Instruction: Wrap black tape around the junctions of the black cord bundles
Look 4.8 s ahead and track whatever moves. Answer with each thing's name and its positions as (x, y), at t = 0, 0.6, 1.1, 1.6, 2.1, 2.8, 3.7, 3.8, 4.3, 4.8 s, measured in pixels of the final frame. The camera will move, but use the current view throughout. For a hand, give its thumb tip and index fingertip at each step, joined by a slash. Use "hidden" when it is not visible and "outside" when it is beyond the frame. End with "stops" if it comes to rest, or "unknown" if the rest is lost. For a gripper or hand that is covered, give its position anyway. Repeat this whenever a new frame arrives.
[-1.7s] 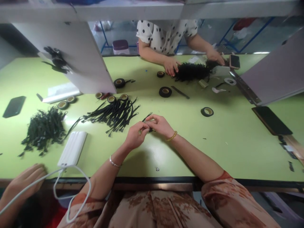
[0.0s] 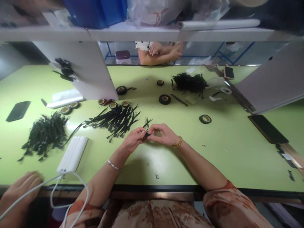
small black tape roll: (147, 135) (148, 130) (144, 127) (152, 127) (151, 128) (146, 129) (155, 130) (154, 130) (150, 128) (146, 132)
black cord bundle: (146, 129) (143, 126) (146, 120) (146, 132) (148, 134) (142, 130) (151, 136) (151, 135) (149, 134) (149, 125)
left hand: (146, 131)/(144, 133) (145, 128)/(143, 131) (143, 129)/(142, 130) (150, 136)/(152, 138) (150, 135)/(150, 138) (143, 130)/(142, 130) (149, 136)/(148, 139) (149, 136)/(149, 139) (148, 136)/(148, 137) (145, 132)/(144, 134)
right hand: (148, 137)/(150, 137) (148, 133)/(150, 134) (149, 130)/(149, 129) (146, 128)/(149, 128) (149, 126)/(157, 122) (147, 134)/(152, 131) (148, 128)/(151, 133) (147, 129)/(149, 133) (148, 127)/(156, 123) (148, 134)/(151, 132)

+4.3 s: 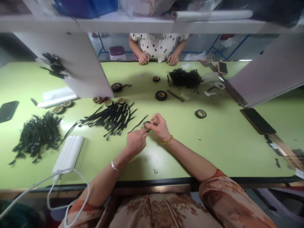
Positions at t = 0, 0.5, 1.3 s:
black cord bundle: (146, 131) (146, 122) hidden
right hand: (145, 124)/(153, 120) (145, 131)/(148, 129) (144, 131)/(145, 132)

